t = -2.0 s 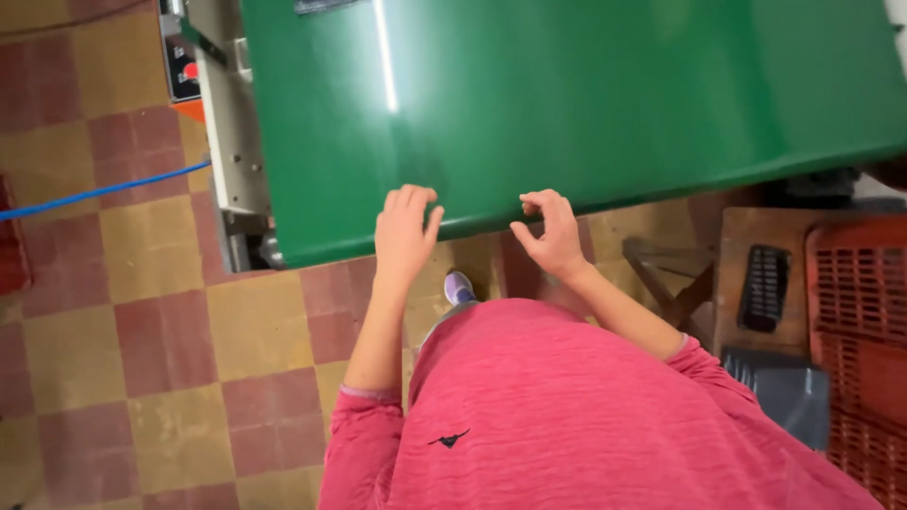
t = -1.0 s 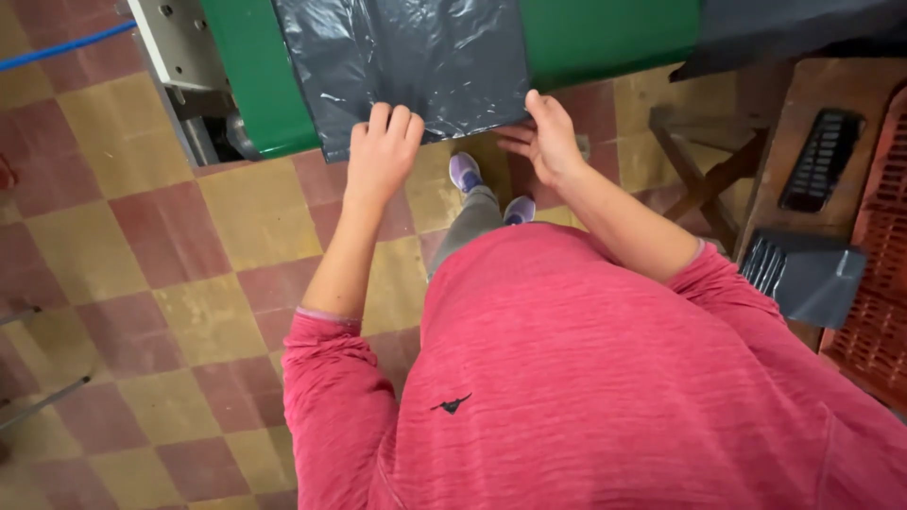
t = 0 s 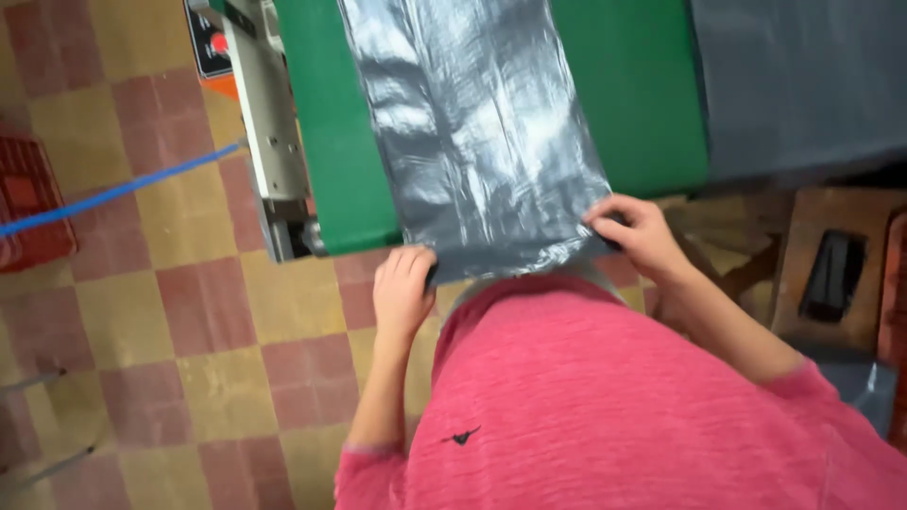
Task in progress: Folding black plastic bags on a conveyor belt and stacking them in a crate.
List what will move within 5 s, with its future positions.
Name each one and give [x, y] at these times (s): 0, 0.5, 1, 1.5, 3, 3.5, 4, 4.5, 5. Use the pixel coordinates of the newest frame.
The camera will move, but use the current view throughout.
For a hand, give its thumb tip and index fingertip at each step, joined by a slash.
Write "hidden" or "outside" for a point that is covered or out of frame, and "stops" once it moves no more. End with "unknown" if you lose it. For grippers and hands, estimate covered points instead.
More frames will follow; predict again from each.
black plastic bag: [475, 135] [467, 11] [471, 41] [446, 81] [473, 112] [430, 136] stops
black plastic bag: [805, 85] [805, 85] [805, 85] [805, 85] [805, 85] [683, 68] [659, 24] [653, 13] [661, 25]
left hand: [423, 269]/[429, 247] outside outside [297, 59]/[352, 52] [499, 93]/[474, 53] [693, 179]/[725, 162] outside outside outside
right hand: [597, 218]/[592, 208] outside outside [511, 69]/[507, 60] [611, 206]/[598, 209] [738, 231]/[744, 180] outside outside [793, 1]/outside

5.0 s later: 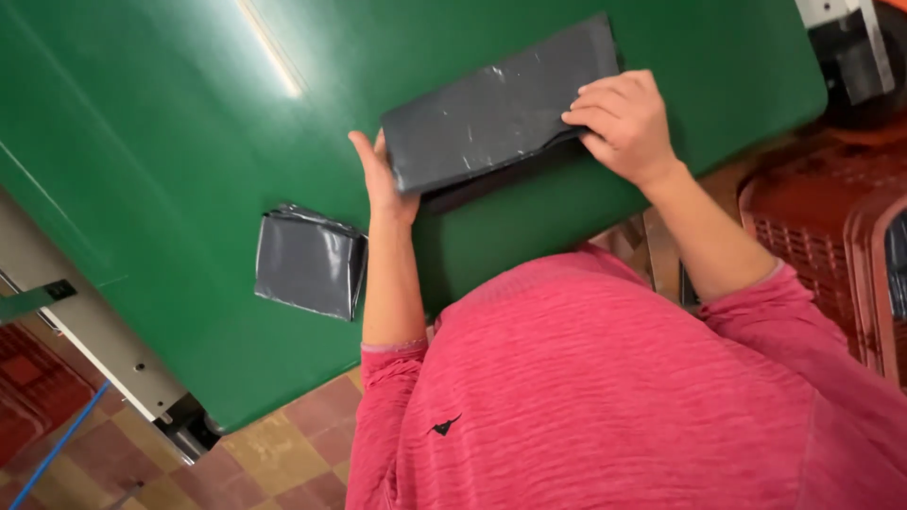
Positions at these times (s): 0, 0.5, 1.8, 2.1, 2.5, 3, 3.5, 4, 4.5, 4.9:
black plastic bag: [310, 264] [310, 264] hidden [417, 266] [372, 284] hidden hidden hidden hidden hidden
black plastic bag: [499, 113] [535, 139] [355, 268] [368, 244] [386, 280] [697, 358] [717, 348] [753, 374] stops
black plastic bag: hidden hidden hidden hidden hidden hidden hidden [237, 375] [329, 375] [330, 372]
left hand: [353, 136]/[414, 112] [478, 211]/[466, 213] [316, 265]/[286, 269] [343, 233]/[305, 230] [366, 260]/[346, 246] [579, 405]/[584, 397] [551, 401]/[551, 393] [432, 395]/[416, 385] [376, 400]/[337, 376] [364, 413]/[360, 396]
right hand: [581, 128]/[572, 118] [518, 228]/[494, 203] [395, 262]/[392, 225] [391, 238]/[390, 211] [399, 279]/[413, 223] [712, 369]/[721, 359] [727, 365]/[751, 363] [561, 384]/[568, 375] [450, 375]/[446, 368] [438, 373]/[406, 364]

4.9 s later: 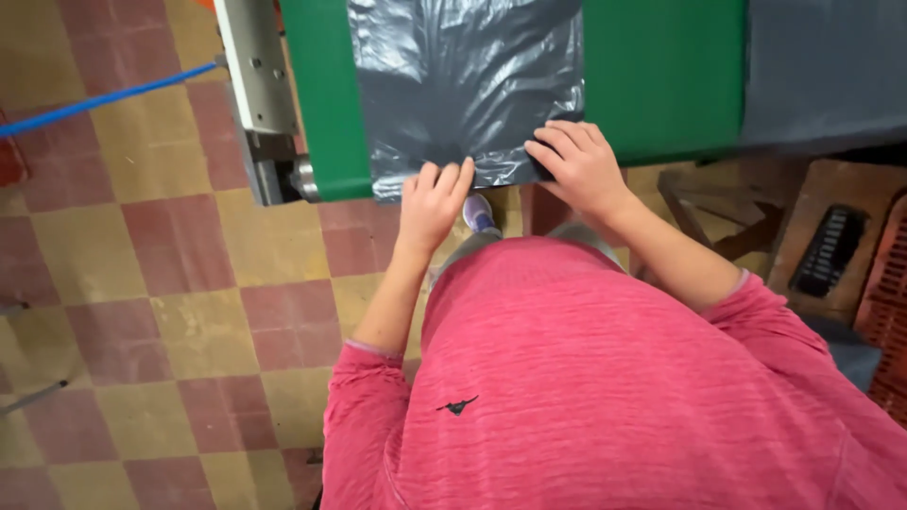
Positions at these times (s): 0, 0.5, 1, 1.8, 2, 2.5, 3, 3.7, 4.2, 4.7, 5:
black plastic bag: [472, 88] outside outside outside outside outside outside [458, 46] stops
black plastic bag: [828, 74] [828, 74] [828, 74] [828, 74] [828, 74] [828, 74] [828, 74] [697, 10] outside outside outside
left hand: [458, 183]/[466, 156] [404, 189]/[405, 172] outside outside outside [458, 37]/[460, 40] outside [712, 116]/[747, 104] outside outside outside
right hand: [539, 177]/[525, 140] [564, 152]/[551, 141] outside outside [511, 10]/outside [483, 81]/[455, 54] [544, 16]/[522, 19] [793, 160]/[761, 123] outside outside outside

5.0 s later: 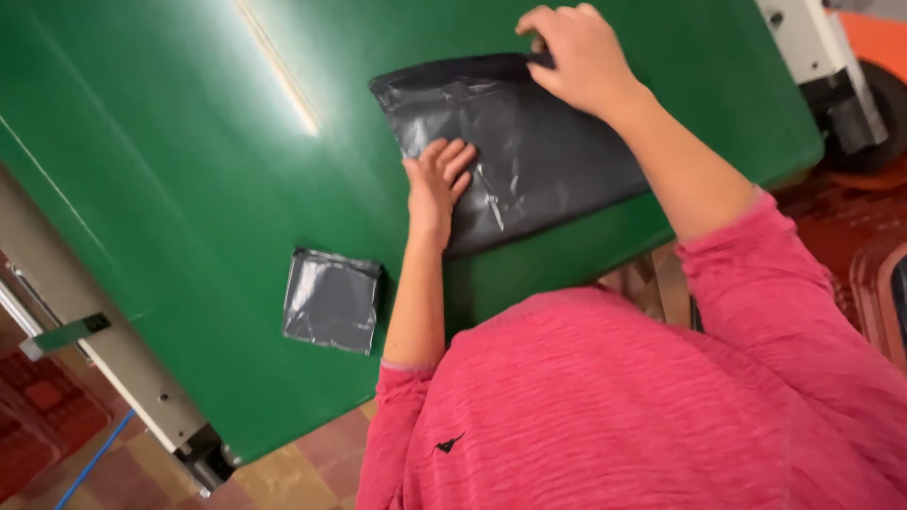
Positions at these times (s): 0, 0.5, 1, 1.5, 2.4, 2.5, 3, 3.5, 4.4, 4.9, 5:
black plastic bag: [333, 300] [333, 300] [333, 300] [333, 300] [387, 313] [387, 314] [459, 361] hidden hidden hidden hidden
black plastic bag: [510, 149] [541, 171] [570, 202] [583, 197] [348, 288] [362, 289] [468, 368] [757, 409] [756, 464] stops
black plastic bag: hidden hidden hidden hidden hidden hidden hidden hidden [171, 497] [274, 473] [278, 461]
left hand: [414, 155]/[449, 139] [484, 231]/[436, 192] [547, 229]/[537, 233] [556, 174]/[522, 161] [328, 274]/[294, 268] [342, 270]/[306, 251] [441, 401]/[428, 396] [577, 491]/[574, 475] [717, 472]/[701, 420] [319, 449]/[291, 435] [316, 451]/[290, 428]
right hand: [536, 69]/[532, 40] [605, 194]/[599, 188] [551, 274]/[529, 257] [607, 212]/[593, 198] [372, 295]/[380, 263] [384, 296]/[399, 254] [502, 365]/[510, 340] [773, 427]/[784, 416] [839, 480]/[856, 476] [476, 397]/[468, 385] [445, 379]/[435, 372]

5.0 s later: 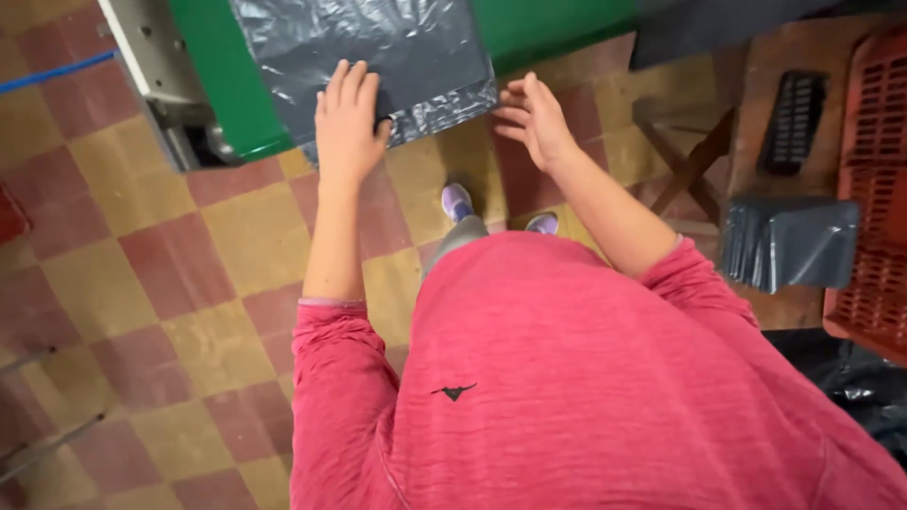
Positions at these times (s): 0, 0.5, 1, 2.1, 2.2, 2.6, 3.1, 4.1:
black plastic bag: [368, 64] [367, 59] [384, 11] outside outside outside outside [412, 15]
left hand: [383, 125]/[367, 74] [378, 124]/[379, 116] [396, 126]/[394, 103] outside outside outside [330, 48]/[321, 21] outside
right hand: [534, 81]/[514, 88] [511, 58]/[493, 62] [495, 62]/[527, 13] outside outside outside outside [518, 88]/[486, 98]

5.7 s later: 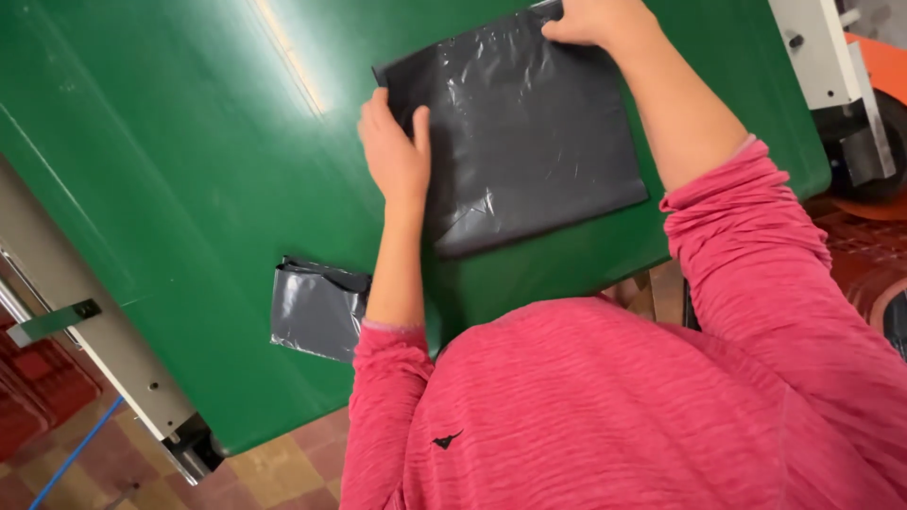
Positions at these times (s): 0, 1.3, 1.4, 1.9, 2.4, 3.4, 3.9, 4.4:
black plastic bag: [320, 309] [320, 309] [320, 309] [320, 309] [409, 310] hidden hidden hidden
black plastic bag: [513, 135] [560, 184] [561, 174] [604, 192] [389, 269] [702, 403] [786, 431] outside
left hand: [421, 110]/[391, 98] [538, 199]/[534, 215] [520, 160]/[522, 196] [538, 214]/[527, 210] [341, 280]/[312, 281] [605, 467]/[607, 459] [747, 474]/[733, 432] [560, 467]/[550, 447]
right hand: [544, 33]/[556, 10] [568, 254]/[562, 253] [587, 233]/[582, 224] [600, 242]/[611, 220] [393, 302]/[399, 269] [736, 437]/[750, 427] [791, 426]/[815, 419] [680, 451]/[694, 441]

